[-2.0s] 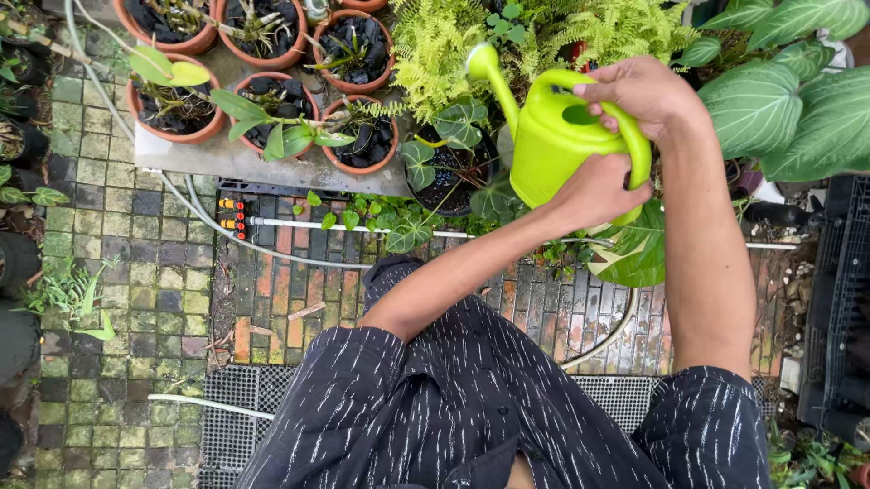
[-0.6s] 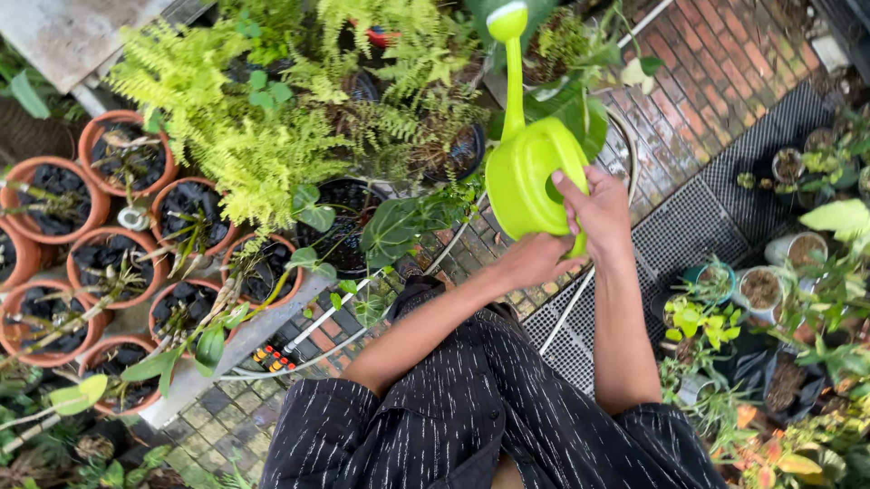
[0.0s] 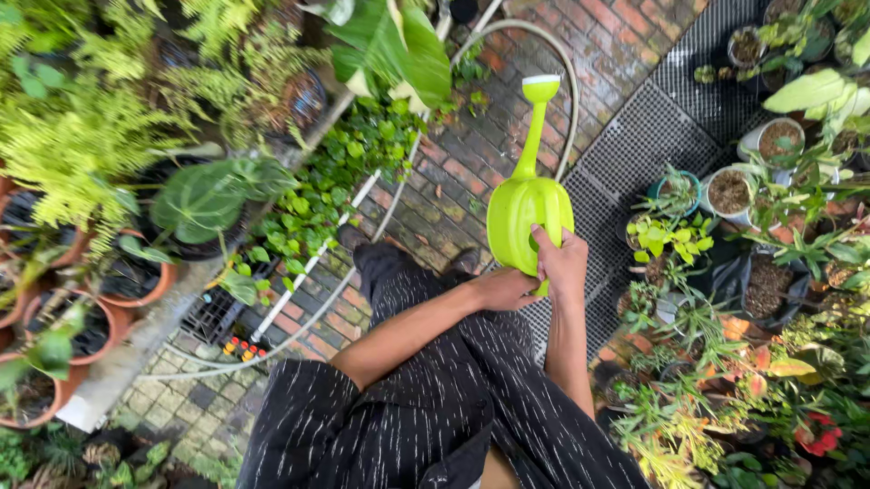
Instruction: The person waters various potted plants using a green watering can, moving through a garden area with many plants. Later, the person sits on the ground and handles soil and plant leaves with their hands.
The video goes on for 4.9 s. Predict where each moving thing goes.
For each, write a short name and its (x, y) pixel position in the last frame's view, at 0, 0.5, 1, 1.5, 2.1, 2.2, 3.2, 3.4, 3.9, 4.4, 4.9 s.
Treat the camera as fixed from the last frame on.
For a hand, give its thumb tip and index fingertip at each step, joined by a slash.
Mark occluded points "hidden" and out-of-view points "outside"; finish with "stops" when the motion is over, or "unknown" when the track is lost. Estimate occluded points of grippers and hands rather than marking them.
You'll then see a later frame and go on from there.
green watering can: (527, 224) (570, 196) (505, 105) (491, 59) (490, 37) (500, 19) (423, 145) (405, 159) (420, 132) (413, 171) (491, 127)
left hand: (540, 303)/(538, 292) (618, 250)/(608, 246) (572, 114)/(563, 123) (554, 51)/(546, 55) (543, 1)/(535, 13) outside/(545, 3) (467, 116)/(462, 123) (459, 127)/(450, 128) (471, 122)/(468, 131) (476, 138)/(469, 142) (566, 120)/(550, 129)
right hand: (536, 227)/(536, 239) (566, 178)/(567, 191) (488, 87)/(486, 67) (472, 54)/(458, 32) (481, 30)/(449, 22) (489, 19)/(463, 13) (413, 144)/(379, 131) (395, 155)/(366, 138) (409, 145)/(390, 120) (404, 178)/(406, 161) (485, 126)/(494, 126)

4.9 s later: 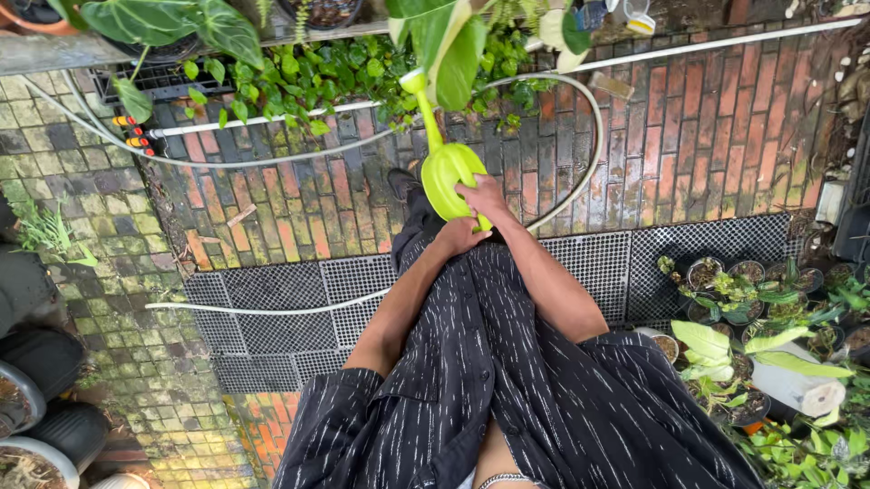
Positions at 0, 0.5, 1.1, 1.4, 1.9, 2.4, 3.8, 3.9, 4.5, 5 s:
green watering can: (453, 181) (578, 205) (734, 303) (753, 349) outside outside outside outside outside outside
left hand: (507, 230)/(495, 222) (583, 271)/(570, 259) (662, 324)/(668, 318) (688, 350)/(688, 342) (831, 390)/(816, 375) outside/(862, 391) outside outside outside outside
right hand: (444, 177)/(454, 183) (580, 209)/(576, 216) (750, 302)/(740, 300) (794, 347)/(784, 346) outside outside outside outside outside outside

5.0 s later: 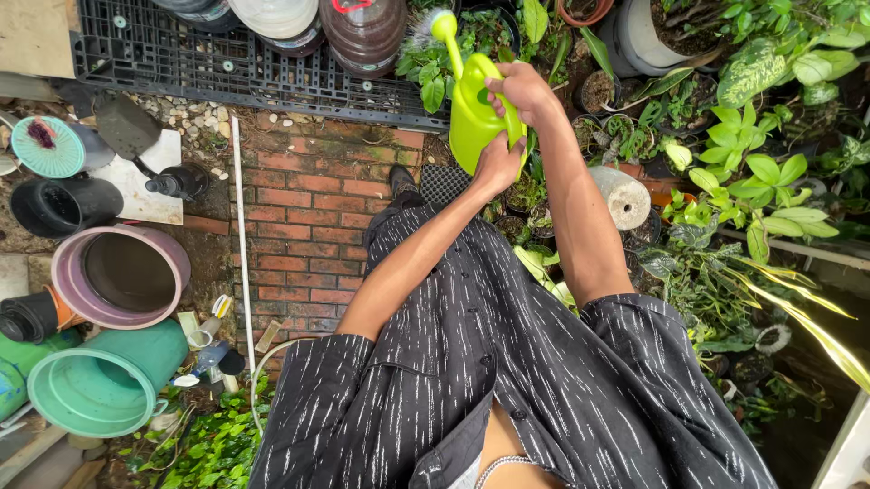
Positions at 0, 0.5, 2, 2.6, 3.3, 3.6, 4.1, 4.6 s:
green watering can: (483, 120) (579, 94) (714, 131) outside (319, 40) (172, 80) outside outside
left hand: (530, 131)/(524, 133) (613, 121)/(600, 120) (761, 131)/(747, 136) (657, 88)/(657, 72) (395, 92)/(376, 83) (263, 106)/(254, 102) outside outside
right hand: (474, 70)/(466, 64) (621, 33)/(612, 29) (783, 63)/(779, 66) outside (342, 58)/(335, 51) (188, 89)/(183, 84) outside outside

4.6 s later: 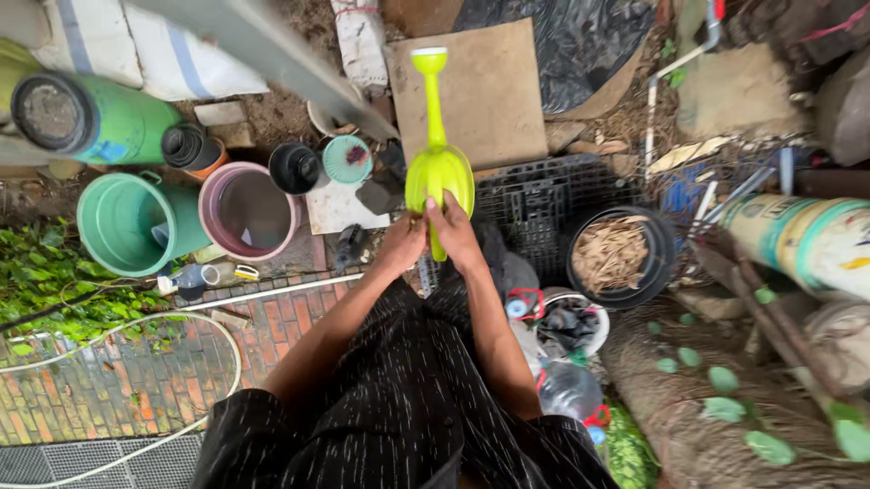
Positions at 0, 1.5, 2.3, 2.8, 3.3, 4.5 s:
green watering can: (439, 187) outside outside outside outside outside
left hand: (424, 215)/(426, 219) outside outside outside outside outside
right hand: (428, 200)/(425, 190) outside outside outside outside outside

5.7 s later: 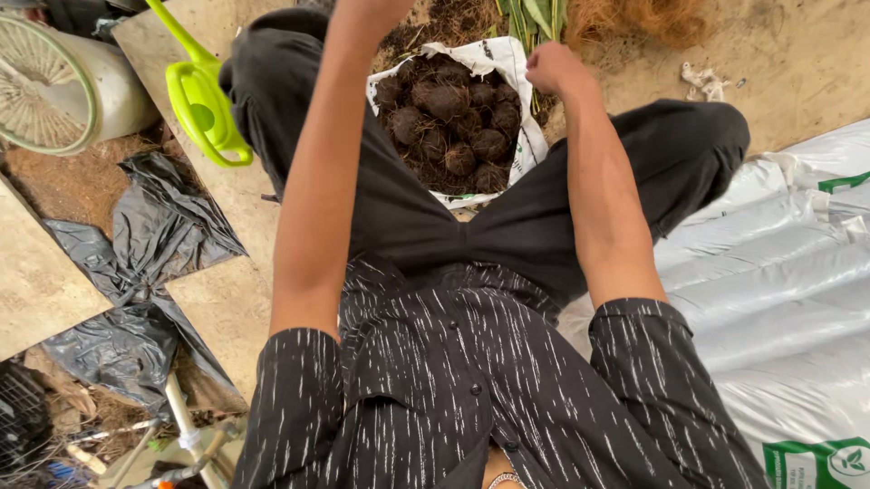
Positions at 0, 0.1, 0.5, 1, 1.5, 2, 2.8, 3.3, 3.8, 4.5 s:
crumbly dark soil clump: hidden hidden hidden hidden hidden (504, 104) (503, 115) (511, 115) (509, 119) (496, 85)
round dark soil ball: hidden hidden hidden (456, 97) (478, 88) (467, 92) (446, 79) (436, 87) (445, 98) hidden
right hand: (531, 72)/(524, 72) (534, 86)/(532, 81) (455, 135)/(459, 85) (439, 131)/(446, 95) (454, 119)/(486, 85) (471, 117)/(493, 91) (503, 101)/(497, 90) (516, 77)/(507, 100) (521, 76)/(504, 93) (491, 86)/(500, 70)

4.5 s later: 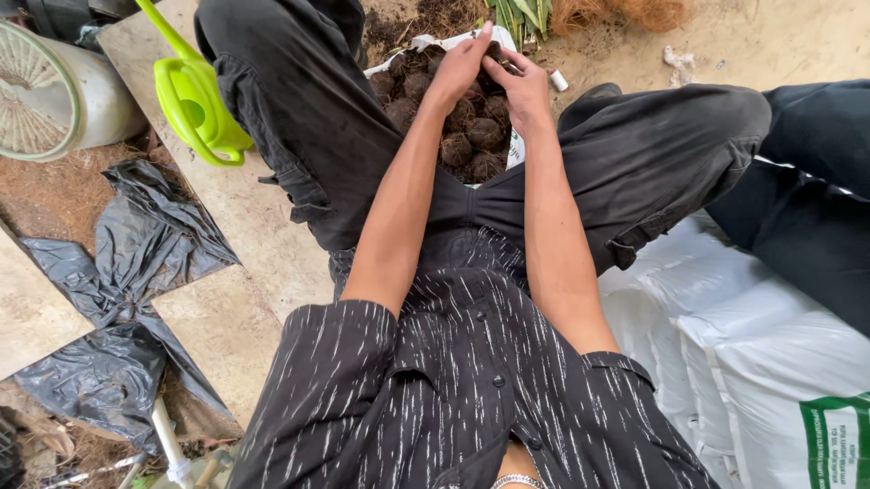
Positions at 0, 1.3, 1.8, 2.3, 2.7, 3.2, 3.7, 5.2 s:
crumbly dark soil clump: (492, 57) (476, 88) (483, 94) (485, 91) (482, 91) (495, 97) (489, 91) (492, 87)
left hand: (495, 14)/(495, 38) (468, 66)/(462, 63) (477, 74)/(486, 70) (456, 60)/(470, 44) (470, 60)/(489, 45) (462, 68)/(458, 42) (483, 75)/(480, 50) (506, 98)/(476, 46)
right hand: (488, 59)/(494, 46) (478, 77)/(478, 78) (489, 91)/(491, 77) (514, 78)/(494, 67) (497, 82)/(491, 64) (535, 68)/(498, 61) (515, 71)/(495, 66) (522, 69)/(498, 51)

